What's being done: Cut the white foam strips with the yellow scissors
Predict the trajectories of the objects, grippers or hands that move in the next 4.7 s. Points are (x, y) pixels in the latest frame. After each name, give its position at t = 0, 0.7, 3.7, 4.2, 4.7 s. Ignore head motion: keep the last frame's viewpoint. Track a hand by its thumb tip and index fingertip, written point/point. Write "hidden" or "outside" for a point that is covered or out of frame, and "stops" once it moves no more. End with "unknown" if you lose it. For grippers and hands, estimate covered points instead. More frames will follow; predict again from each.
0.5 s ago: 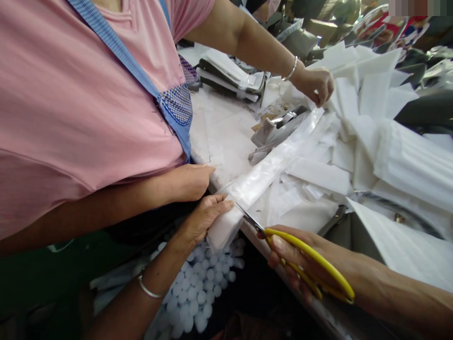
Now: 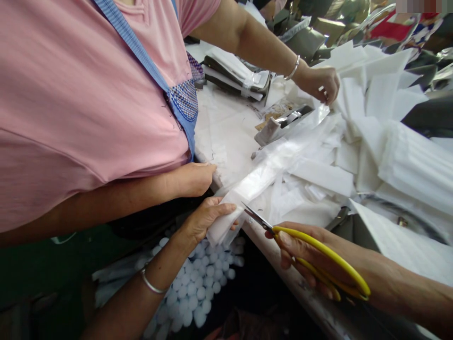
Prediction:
yellow-handled scissors: (296, 242) (301, 240) (269, 232) (290, 242) (283, 239)
bundle of white foam strips: (265, 172) (266, 173) (255, 178) stops
right hand: (273, 232)/(279, 260) (280, 229)/(284, 258) (251, 230)/(254, 227) (271, 241)/(270, 245) (261, 236)/(261, 243)

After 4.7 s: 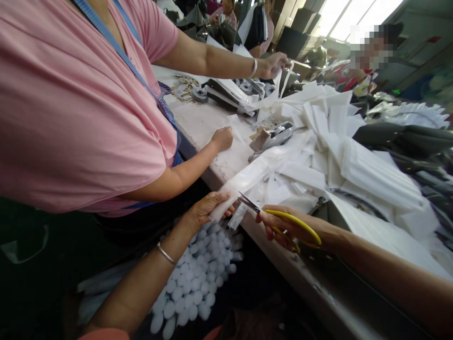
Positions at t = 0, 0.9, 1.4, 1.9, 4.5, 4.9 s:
yellow-handled scissors: (276, 217) (268, 213) (262, 216) (262, 214) stops
right hand: (260, 214)/(258, 226) (249, 209)/(254, 221) (244, 219)/(255, 223) (242, 213)/(254, 218) (247, 215)/(259, 217) (249, 215)/(259, 215)

